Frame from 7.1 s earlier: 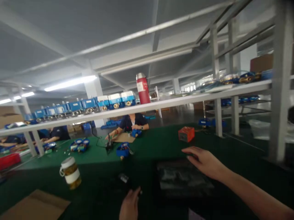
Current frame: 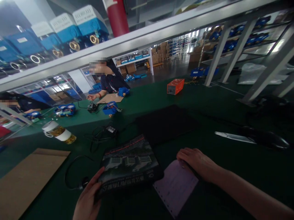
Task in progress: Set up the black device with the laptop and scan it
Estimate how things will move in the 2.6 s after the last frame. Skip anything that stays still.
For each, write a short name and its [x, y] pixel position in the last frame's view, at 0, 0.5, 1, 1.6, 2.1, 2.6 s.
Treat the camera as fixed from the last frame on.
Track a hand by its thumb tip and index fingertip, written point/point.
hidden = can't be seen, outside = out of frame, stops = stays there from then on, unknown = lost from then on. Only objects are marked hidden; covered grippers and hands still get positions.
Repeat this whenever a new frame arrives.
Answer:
pink paper slip: [177, 185] [197, 173] [176, 175] [192, 155] [192, 155] hidden
black pen: hidden [227, 159] [185, 162] [181, 157] [181, 157] hidden
printed dark mouse pad: [129, 165] [143, 168] [158, 172] [166, 151] [166, 151] hidden
black laptop: [165, 126] [165, 126] [165, 126] [165, 126] [164, 125] [158, 114]
right hand: [185, 162]/[181, 163] [206, 153]/[205, 155] [182, 156]/[177, 153] [196, 124]/[197, 120] [197, 123]/[196, 116] [193, 126]/[193, 119]

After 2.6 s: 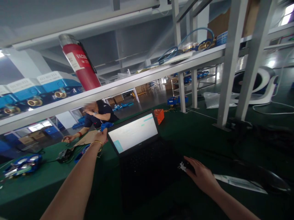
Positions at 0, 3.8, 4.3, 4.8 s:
black power adapter with cord: hidden hidden [124, 152] [129, 148]
black laptop: [145, 159] [161, 146] stops
left hand: [106, 129]/[107, 139] [71, 216]/[56, 206] [118, 186]/[117, 171] [115, 177]/[111, 169]

